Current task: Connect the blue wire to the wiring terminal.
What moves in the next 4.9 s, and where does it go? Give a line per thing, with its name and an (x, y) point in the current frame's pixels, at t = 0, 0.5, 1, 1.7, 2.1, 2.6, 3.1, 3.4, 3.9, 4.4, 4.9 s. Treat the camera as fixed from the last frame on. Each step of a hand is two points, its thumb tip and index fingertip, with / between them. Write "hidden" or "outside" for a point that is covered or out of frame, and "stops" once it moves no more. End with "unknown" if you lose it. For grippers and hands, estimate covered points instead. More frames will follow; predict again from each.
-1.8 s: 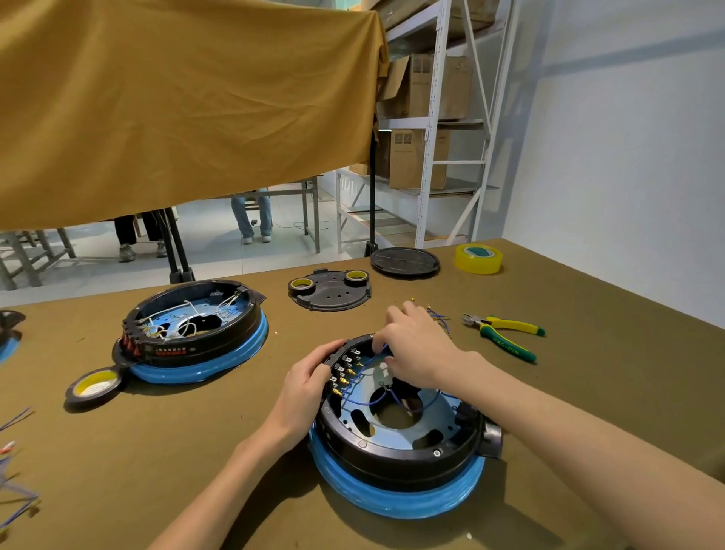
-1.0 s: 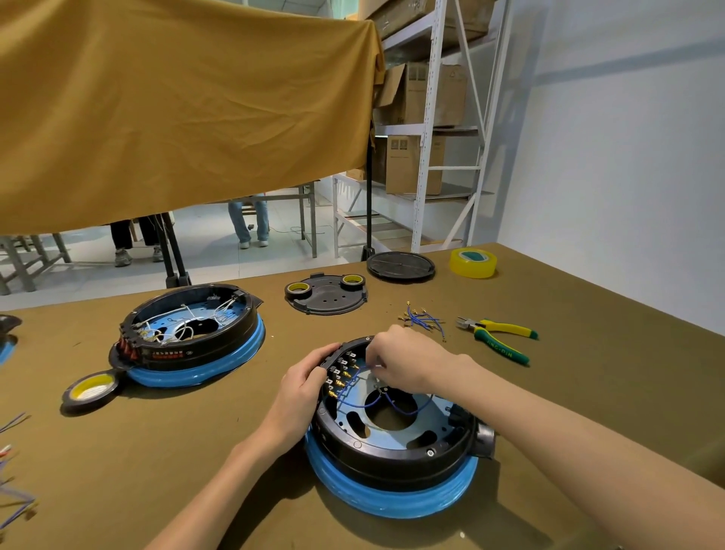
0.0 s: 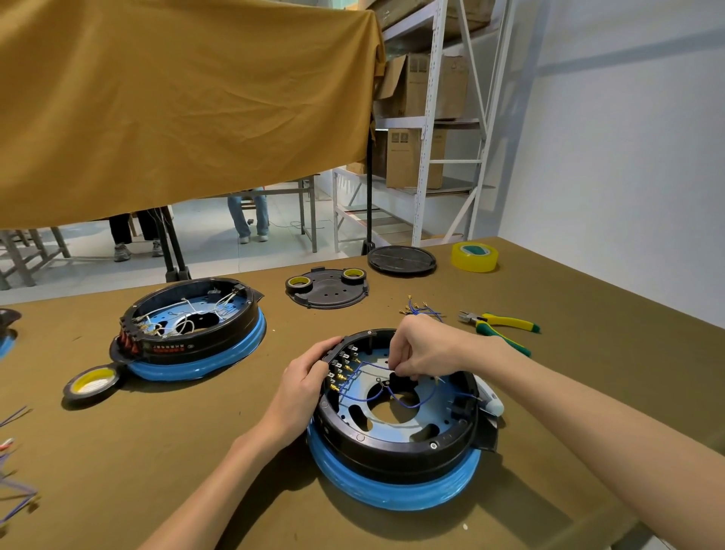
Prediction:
round black and blue housing: (397, 418) (396, 418) (397, 419) (397, 417) (397, 418) (397, 418) (397, 418) (390, 415) (385, 413) (373, 407) (371, 408)
blue wire with brass terminals: (372, 362) (381, 361) (392, 365) (386, 366) stops
blue wire with brass terminals: (419, 403) (419, 403) (419, 403) (419, 403) (414, 402) (410, 382) (432, 399) (434, 397) hidden hidden hidden
left hand: (326, 357)/(341, 335) (327, 356)/(342, 335) (327, 357)/(344, 336) (333, 358)/(338, 327) (390, 392)/(400, 380) (379, 372)/(389, 372) (429, 387)/(444, 369) (452, 404)/(471, 396) (432, 366)/(438, 370) (401, 365)/(408, 373) (413, 382)/(416, 393)
right hand: (399, 366)/(394, 368) (394, 338)/(410, 357) (399, 350)/(402, 355) (404, 333)/(416, 355) (430, 378)/(428, 381) (437, 370)/(430, 369) (438, 365)/(440, 343) (450, 358)/(446, 351) (440, 347)/(430, 351) (421, 345)/(406, 341) (422, 343)/(406, 339)

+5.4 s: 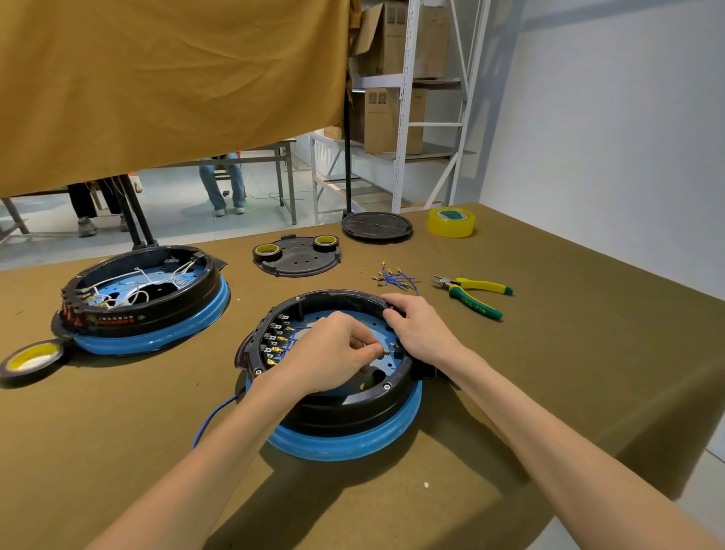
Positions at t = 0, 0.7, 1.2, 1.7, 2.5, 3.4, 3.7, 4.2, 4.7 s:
left hand: (384, 344)/(387, 354) (384, 344)/(388, 352) (386, 343)/(389, 353) (387, 346)/(389, 359) (268, 312)/(285, 305) (249, 328)/(265, 308) stops
right hand: (386, 306)/(376, 294) (386, 306)/(376, 293) (388, 305)/(375, 295) (388, 306)/(379, 290) (349, 307)/(344, 303) (273, 370)/(278, 336) (289, 350)/(292, 335) (283, 340)/(290, 336) (283, 333)/(291, 324)

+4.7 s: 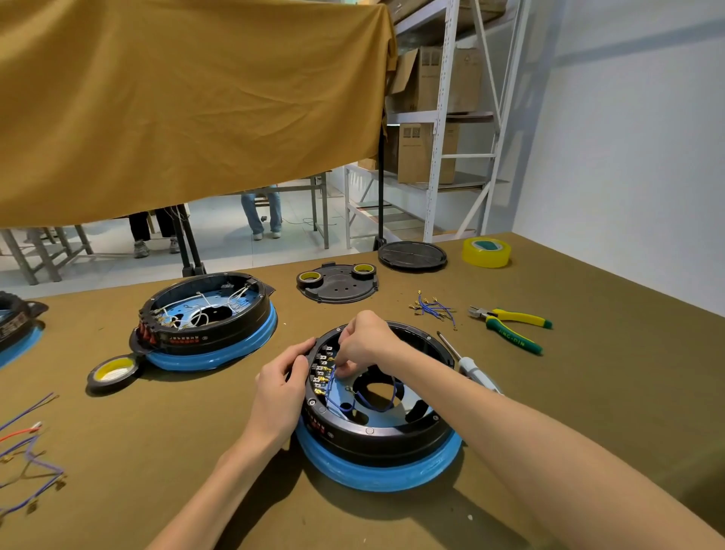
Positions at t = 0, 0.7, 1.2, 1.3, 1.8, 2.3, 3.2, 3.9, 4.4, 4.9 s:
blue wire with brass terminals: hidden (430, 380) (397, 396) (397, 396) (397, 396) (397, 396) (397, 396) hidden hidden hidden
blue wire with brass terminals: hidden hidden hidden hidden (429, 308) (431, 313) (388, 325) (375, 377) (364, 387) (368, 396)
left hand: (301, 353)/(311, 334) (433, 377)/(430, 380) (419, 355)/(415, 352) (379, 335)/(381, 322) (354, 332)/(364, 308) (357, 334)/(366, 308) (380, 305)/(388, 294) (364, 335)/(376, 324) (341, 341)/(352, 346) (303, 356)/(317, 341)
right hand: (330, 358)/(338, 350) (440, 321)/(426, 336) (439, 321)/(427, 335) (454, 315)/(447, 323) (434, 312)/(437, 315) (435, 303)/(433, 305) (395, 328)/(387, 333) (377, 342)/(370, 348) (355, 350)/(354, 357) (344, 366)/(344, 368)

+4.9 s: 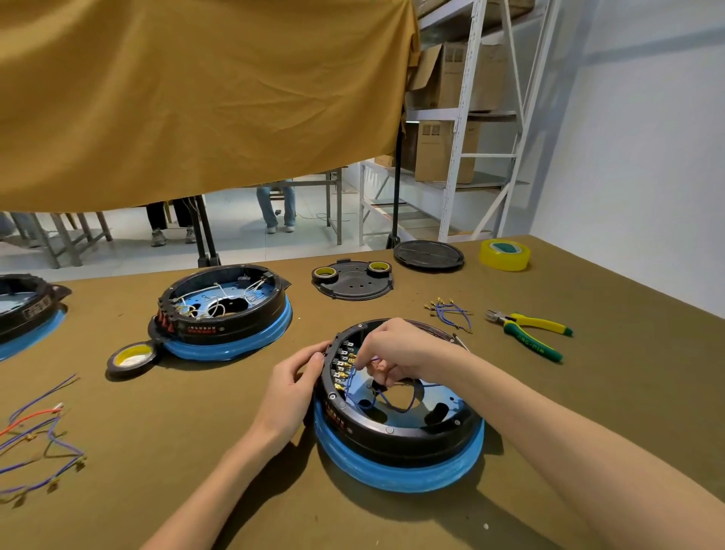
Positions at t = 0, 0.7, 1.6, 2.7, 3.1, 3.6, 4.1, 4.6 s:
right hand: (360, 365)/(359, 367) (358, 372)/(360, 371) (348, 383)/(350, 386) (360, 374)/(361, 378) (355, 374)/(356, 377) (352, 372)/(354, 375) stops

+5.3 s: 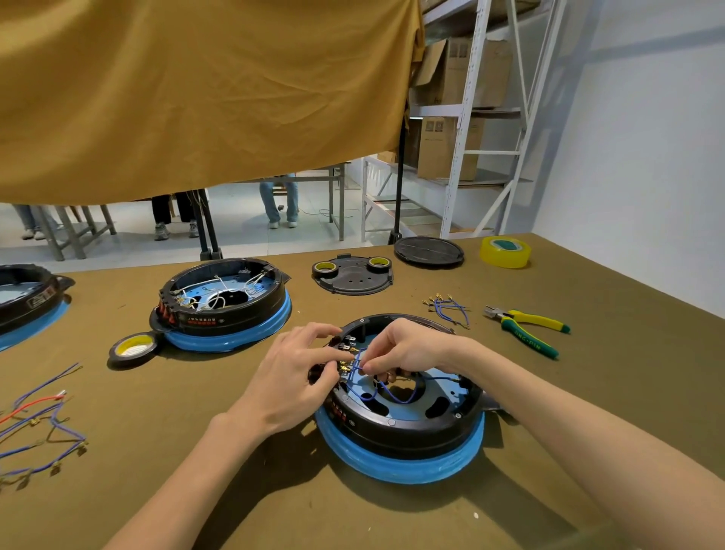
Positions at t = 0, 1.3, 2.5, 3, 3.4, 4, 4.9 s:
blue wire with brass terminals: (379, 386) (383, 377) (397, 382) (392, 377) stops
left hand: (336, 359)/(354, 355) (355, 365)/(375, 360) (400, 371)/(377, 371) (399, 359)/(393, 359) (358, 328)/(373, 313) (357, 332)/(376, 318) (357, 333)/(378, 325)
right hand: (366, 363)/(362, 367) (379, 382)/(390, 396) (411, 377)/(411, 378) (417, 348)/(412, 355) (459, 303)/(456, 297) (446, 309)/(445, 315) (456, 312)/(451, 314)

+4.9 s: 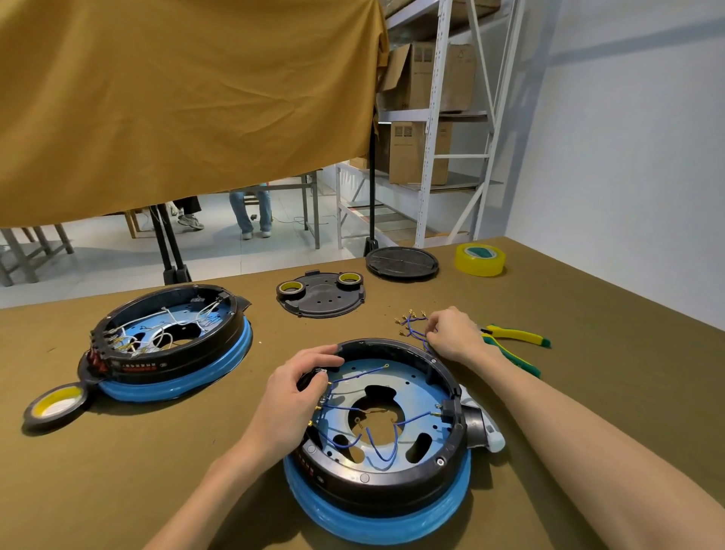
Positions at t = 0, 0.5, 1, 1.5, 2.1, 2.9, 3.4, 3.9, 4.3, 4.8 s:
blue wire with brass terminals: (418, 332) (422, 309) (423, 322) (425, 314) (394, 316) (349, 353) (362, 378) (356, 388) (348, 386) (346, 389)
left hand: (321, 371)/(343, 360) (320, 370)/(344, 362) (320, 371)/(345, 367) (320, 371)/(345, 368) (331, 357)/(341, 343) (333, 351)/(343, 351) (337, 365)/(347, 356) (301, 356)/(316, 347) (303, 362)/(311, 350) (301, 360)/(304, 355)
right hand: (432, 331)/(428, 333) (439, 311)/(437, 307) (438, 329)/(425, 323) (433, 323)/(424, 323) (408, 324)/(389, 321) (349, 360)/(347, 369) (346, 346)/(337, 375) (346, 376)/(346, 387) (334, 378)/(336, 385) (332, 376)/(333, 384)

